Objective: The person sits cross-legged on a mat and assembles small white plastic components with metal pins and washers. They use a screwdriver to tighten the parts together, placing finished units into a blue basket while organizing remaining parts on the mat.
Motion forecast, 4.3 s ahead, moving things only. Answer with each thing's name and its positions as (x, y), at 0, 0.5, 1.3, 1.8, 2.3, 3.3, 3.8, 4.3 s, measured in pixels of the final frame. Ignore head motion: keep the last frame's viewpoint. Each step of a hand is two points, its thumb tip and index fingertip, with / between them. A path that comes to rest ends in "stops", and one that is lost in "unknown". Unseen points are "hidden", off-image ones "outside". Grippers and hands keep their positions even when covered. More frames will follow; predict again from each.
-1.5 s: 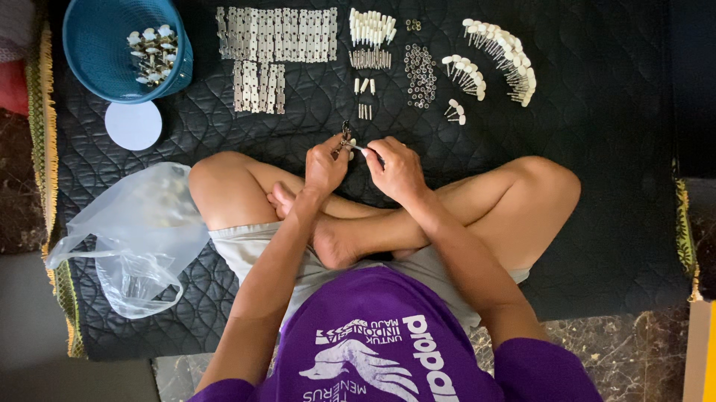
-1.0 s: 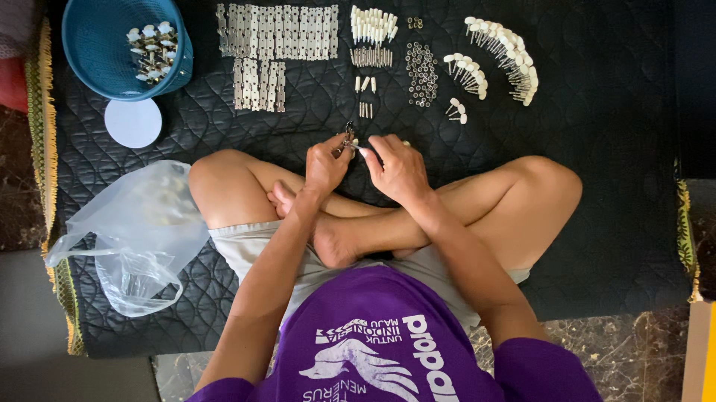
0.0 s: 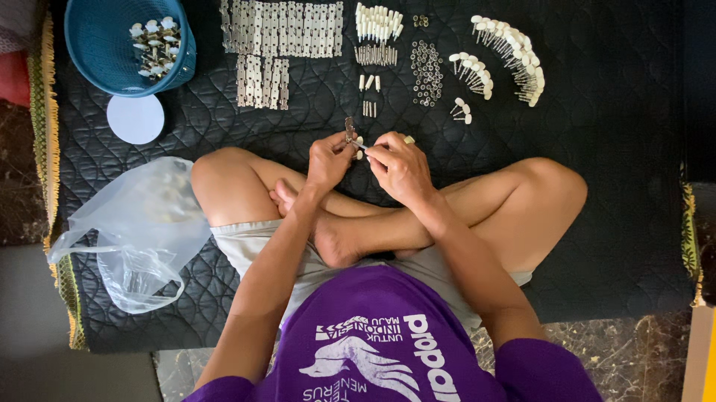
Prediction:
metal guitar tuner plate: (349, 135) (347, 134) (363, 146) (363, 146) (355, 144) (347, 137) (348, 141) (345, 135)
small black-handled screwdriver: (370, 152) (374, 149) (362, 164) (365, 155) (429, 80) (409, 78) (375, 112) (392, 96)
left hand: (353, 146)/(355, 134) (356, 142)/(355, 132) (368, 157)/(369, 144) (368, 160)/(371, 144) (361, 154)/(362, 139) (357, 151)/(359, 138) (358, 154)/(359, 143) (357, 149)/(358, 137)
right hand: (373, 155)/(370, 157) (383, 155)/(376, 137) (368, 161)/(359, 151) (369, 157)/(365, 149) (424, 86)/(426, 84) (394, 92)/(398, 90) (356, 135)/(355, 136) (366, 117)/(365, 104)

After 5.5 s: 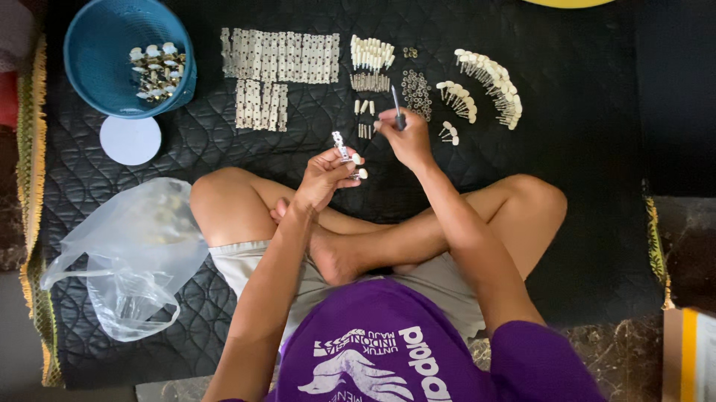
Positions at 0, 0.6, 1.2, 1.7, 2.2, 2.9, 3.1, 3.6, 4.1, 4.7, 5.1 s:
small black-handled screwdriver: (398, 111) (376, 56) (368, 57) (379, 98) (368, 145) (522, 71) (530, 105) (525, 105) (525, 107) (525, 109) (448, 105)
white-knobbed tuning key: (355, 159) (352, 159) (351, 159) (349, 151) (357, 157) (512, 83) (518, 120) (512, 120) (512, 122) (508, 127) (510, 131)
left hand: (355, 165)/(356, 154) (353, 166)/(354, 154) (351, 166)/(352, 156) (348, 159)/(349, 146) stops
right hand: (376, 125)/(381, 117) (377, 66)/(382, 76) (369, 70)/(372, 67) (370, 113)/(370, 116) (357, 152)/(358, 148) (507, 94)/(509, 87) (516, 125)/(518, 116) (515, 124)/(517, 116) (519, 125)/(522, 116) (524, 128)/(525, 122) (446, 127)/(442, 114)

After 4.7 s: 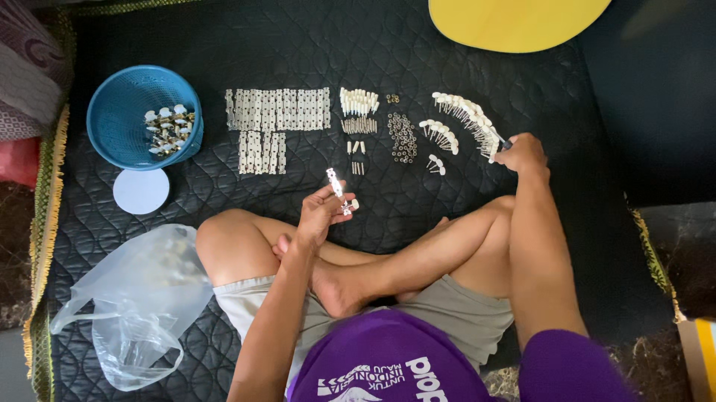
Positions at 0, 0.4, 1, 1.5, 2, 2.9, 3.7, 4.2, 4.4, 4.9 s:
metal guitar tuner plate: (338, 191) (342, 185) (338, 180) (327, 177) (329, 179) (334, 189) stops
small black-handled screwdriver: (501, 141) (428, 140) (369, 184) (362, 199) (358, 203) (356, 208) (358, 207) stops
left hand: (346, 198)/(344, 183) (354, 203)/(348, 180) (349, 200)/(343, 174) (342, 195)/(333, 173) (340, 197)/(333, 175) (336, 200)/(338, 181) stops
right hand: (502, 157)/(503, 152) (429, 159)/(425, 149) (365, 192)/(367, 183) (363, 203)/(360, 191) (362, 208)/(354, 198) (356, 214)/(352, 202) (359, 209)/(360, 195) (364, 207)/(363, 204) (361, 210)/(360, 200) (365, 205)/(364, 203)

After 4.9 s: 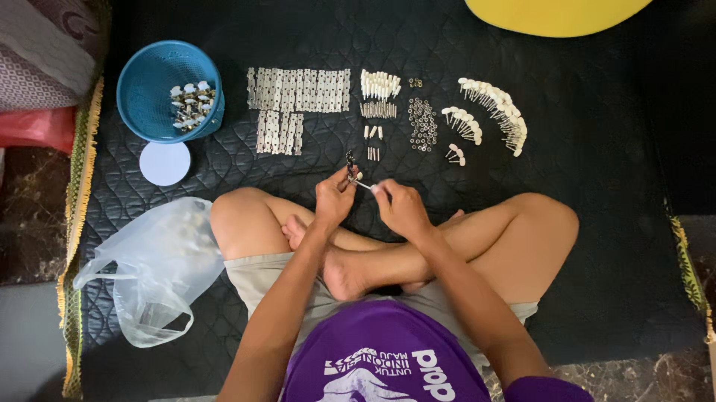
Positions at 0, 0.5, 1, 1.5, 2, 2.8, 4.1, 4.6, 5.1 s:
metal guitar tuner plate: (349, 171) (348, 170) (351, 170) (350, 170) (351, 170) (350, 171) (359, 173) (366, 180) (366, 182)
small black-handled screwdriver: (374, 190) (374, 190) (373, 189) (374, 189) (374, 190) (374, 191) (381, 190) (374, 200) (391, 165)
left hand: (356, 184)/(355, 165) (355, 183)/(354, 164) (357, 184)/(356, 165) (357, 185)/(357, 166) (357, 185)/(357, 166) (357, 185)/(356, 167) (372, 194)/(370, 177) (376, 205)/(375, 185) (374, 204)/(375, 185)
right hand: (378, 191)/(378, 189) (374, 195)/(371, 186) (374, 194)/(372, 183) (375, 189)/(376, 186) (379, 190)/(375, 188) (378, 192)/(375, 189) (374, 193)/(372, 185) (376, 197)/(369, 197) (392, 174)/(391, 174)

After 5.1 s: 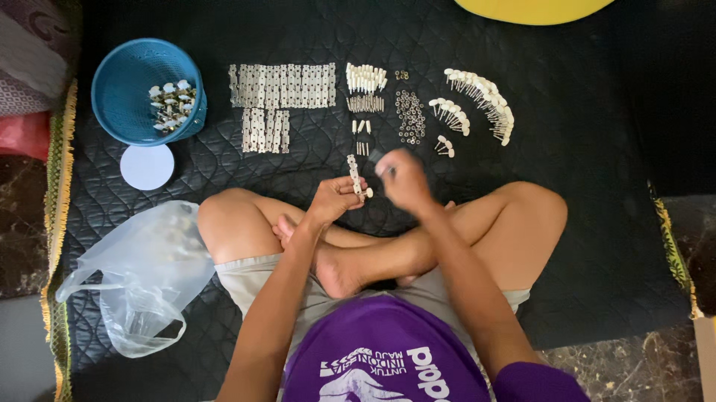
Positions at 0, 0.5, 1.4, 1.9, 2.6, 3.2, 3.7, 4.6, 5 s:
metal guitar tuner plate: (356, 178) (351, 172) (348, 170) (350, 171) (348, 168) (346, 163) (341, 156) stops
small black-handled screwdriver: (379, 160) (398, 138) (374, 163) (379, 163) (394, 146) (406, 90) (378, 85) (390, 87) (378, 92)
left hand: (364, 200)/(365, 181) (362, 195)/(362, 175) (360, 193)/(361, 173) (363, 193)/(364, 173) (361, 189)/(361, 171) (359, 183)/(358, 165) (353, 176)/(353, 159) stops
right hand: (381, 168)/(380, 169) (406, 147)/(405, 143) (361, 178)/(357, 178) (362, 178)/(361, 176) (369, 156)/(372, 153) (381, 103)/(388, 100) (366, 93)/(372, 90) (380, 95)/(381, 92) (375, 99)/(376, 91)

